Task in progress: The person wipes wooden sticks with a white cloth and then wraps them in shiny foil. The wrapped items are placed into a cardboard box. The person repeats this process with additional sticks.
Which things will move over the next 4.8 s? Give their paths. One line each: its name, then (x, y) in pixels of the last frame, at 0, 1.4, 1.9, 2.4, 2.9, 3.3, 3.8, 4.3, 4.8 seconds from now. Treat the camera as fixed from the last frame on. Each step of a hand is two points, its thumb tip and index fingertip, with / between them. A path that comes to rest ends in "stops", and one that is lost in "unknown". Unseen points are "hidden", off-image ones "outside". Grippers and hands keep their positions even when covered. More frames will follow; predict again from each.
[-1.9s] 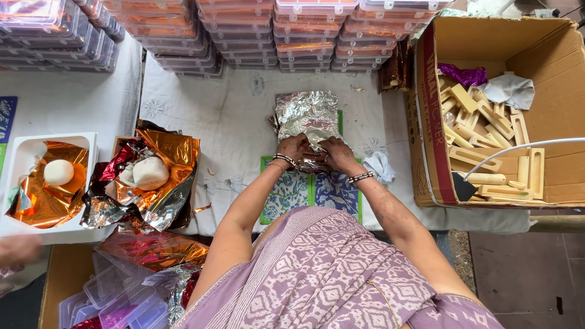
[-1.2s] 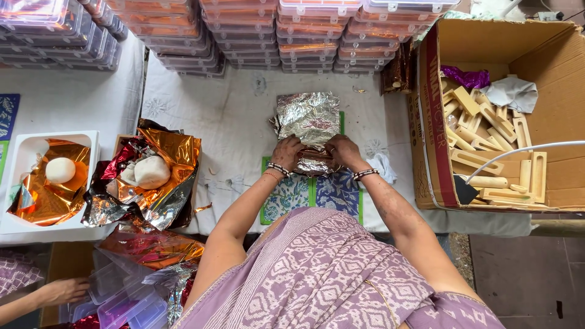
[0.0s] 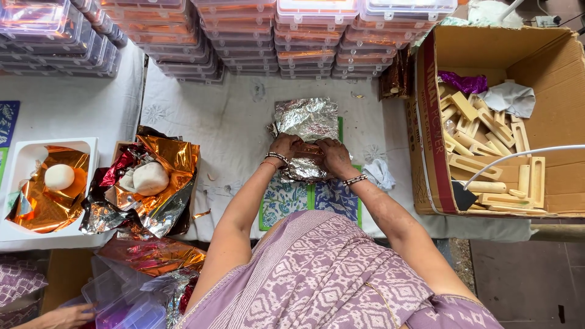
stick wrapped in copper foil: (309, 148) (309, 146) (308, 146) (308, 148) (308, 148) (309, 145) (307, 144) (308, 142) (309, 132)
left hand: (298, 142)/(300, 141) (298, 144)/(298, 139) (299, 151)/(300, 140) (298, 143)/(297, 135) (297, 148)/(301, 139) (292, 146)/(296, 134) (295, 149)/(298, 135) (296, 141)/(296, 134) (283, 116)/(286, 114)
right hand: (318, 158)/(316, 142) (322, 148)/(319, 140) (321, 153)/(319, 138) (322, 146)/(319, 141) (324, 150)/(321, 139) (323, 146)/(320, 138) (320, 151)/(319, 136) (319, 147)/(317, 134) (328, 145)/(323, 135)

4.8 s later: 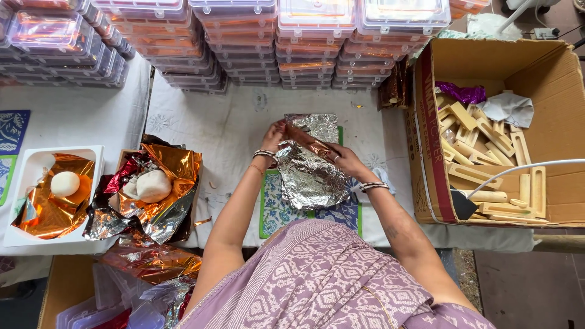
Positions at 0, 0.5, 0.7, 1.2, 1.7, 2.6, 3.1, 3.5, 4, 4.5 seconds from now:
stick wrapped in copper foil: (309, 142) (313, 148) (314, 148) (302, 137) (306, 145) (299, 155) (315, 166) (332, 157) (320, 161) (366, 143)
left hand: (283, 125)/(286, 123) (310, 162)/(314, 154) (313, 162)/(316, 151) (301, 143)/(304, 135) (316, 157)/(319, 150) (317, 167)/(312, 156) (301, 165)/(300, 147) (273, 138)/(269, 116) (309, 158)/(307, 146) (281, 131)/(280, 126)
right hand: (328, 154)/(323, 144) (335, 159)/(321, 161) (334, 160)/(323, 153) (371, 148)/(346, 131) (371, 146)/(361, 121) (310, 182)/(315, 156) (336, 183)/(334, 163) (348, 171)/(347, 156) (339, 178)/(337, 162) (380, 167)/(381, 153)

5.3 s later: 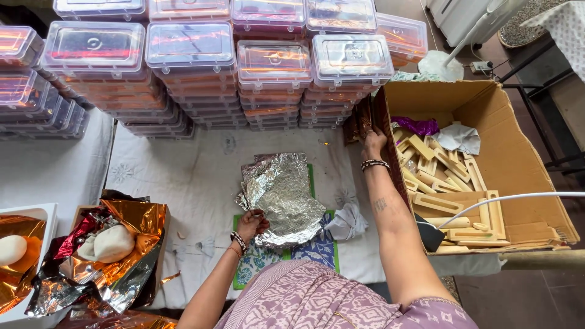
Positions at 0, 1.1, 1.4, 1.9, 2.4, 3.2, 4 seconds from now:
stick wrapped in copper foil: (365, 119) (353, 124) stops
crinkled silver foil sheet: (282, 201) (277, 206) (270, 207) (268, 205) (273, 204) (267, 203) (267, 203)
left hand: (262, 216)/(264, 211) (260, 221)/(261, 216) (254, 222)/(256, 217) (249, 221)/(251, 218) (256, 222)/(255, 222) (281, 243)/(269, 228) (283, 246)/(268, 230)
right hand: (368, 127)/(370, 123) (335, 201)/(332, 196) (337, 247)/(332, 244) (421, 250)/(413, 245) (450, 191)/(445, 189) (410, 165)/(427, 166) (420, 172)/(423, 159)

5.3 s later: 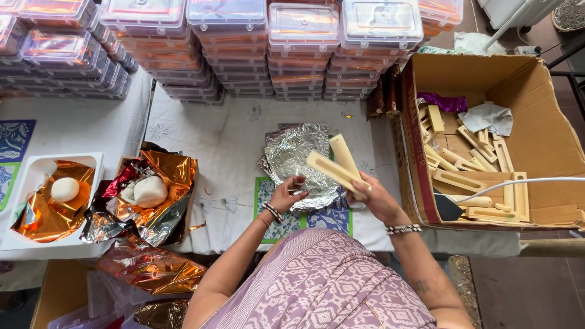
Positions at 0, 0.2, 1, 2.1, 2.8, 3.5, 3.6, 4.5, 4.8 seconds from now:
white wiping cloth: (367, 189) (367, 189) (367, 189) (367, 189) (361, 194) (321, 174) (331, 165) (334, 163) (323, 186)
pale slotted wooden stick pair: (338, 166) (324, 158) (308, 165) (306, 188) (309, 184) (328, 164) (328, 167) (325, 183) (315, 194)
left hand: (308, 193)/(305, 179) (302, 171)/(303, 154) (285, 156)/(304, 160) (301, 194)/(300, 182) (298, 192)/(296, 181) (319, 181)/(317, 178) (319, 179)/(322, 180) (313, 164)/(306, 156) (319, 179)/(316, 182)
right hand: (352, 184)/(342, 181) (336, 170)/(328, 167) (315, 174)/(315, 175) (315, 195)/(309, 180) (348, 200)/(352, 184) (306, 182)/(308, 174) (314, 174)/(319, 170) (321, 177)/(320, 172) (313, 203)/(312, 195)

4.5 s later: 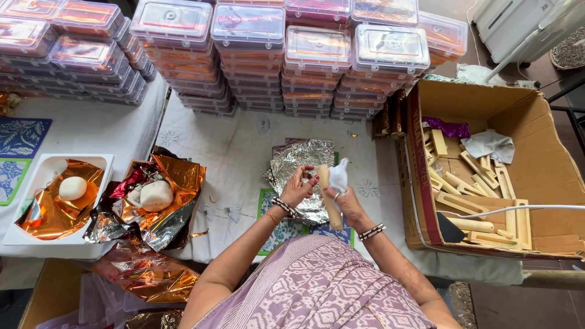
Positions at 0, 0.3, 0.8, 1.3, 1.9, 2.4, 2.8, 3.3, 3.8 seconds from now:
white wiping cloth: (338, 177) (327, 199) (337, 190) (331, 198) (360, 186) (365, 184) (354, 191) (355, 190) (333, 195)
pale slotted wooden stick pair: (329, 196) (319, 206) (326, 210) (324, 221) (328, 192) (321, 182) (338, 182) (338, 188) (342, 188)
left hand: (318, 177)/(312, 169) (323, 191)/(320, 195) (313, 186)/(311, 190) (320, 204)/(317, 202) (314, 184)/(311, 181) (308, 177)/(305, 177) (323, 183)/(321, 184) (336, 214)/(329, 195) (331, 220)/(335, 203)
right hand: (326, 190)/(325, 186) (317, 215)/(316, 207) (329, 203)/(325, 199) (323, 208)/(319, 209) (360, 183)/(350, 184) (361, 180)/(359, 177) (345, 186)/(344, 182) (341, 189)/(341, 184) (322, 196)/(329, 187)

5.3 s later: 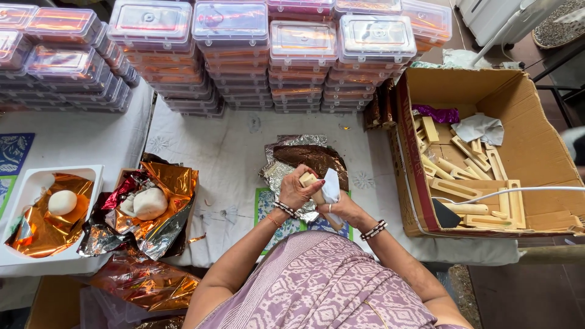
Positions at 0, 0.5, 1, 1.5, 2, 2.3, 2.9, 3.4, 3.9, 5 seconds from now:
white wiping cloth: (331, 186) (360, 176) (349, 169) (359, 162) (340, 183) (339, 189) (342, 187) (322, 192) (367, 175) (387, 203)
pale slotted wooden stick pair: (319, 197) (326, 187) (325, 181) (333, 188) (331, 182) (331, 195) (317, 196) (327, 195) (329, 194) (356, 175)
left hand: (325, 182)/(313, 177) (315, 185)/(312, 183) (321, 210)/(318, 190) (330, 217)/(329, 196) (334, 215)/(323, 181) (313, 195)/(330, 170) (299, 197)/(303, 190) (322, 216)/(317, 202) (317, 218)/(318, 205) (303, 197)/(294, 181)
right hand: (319, 209)/(317, 200) (349, 185)/(348, 177) (345, 174)/(358, 157) (362, 159)/(357, 160) (324, 185)/(325, 176) (324, 200)/(324, 191) (333, 207)/(334, 187) (314, 194)/(318, 186) (367, 173)/(369, 181) (356, 175)/(354, 181)

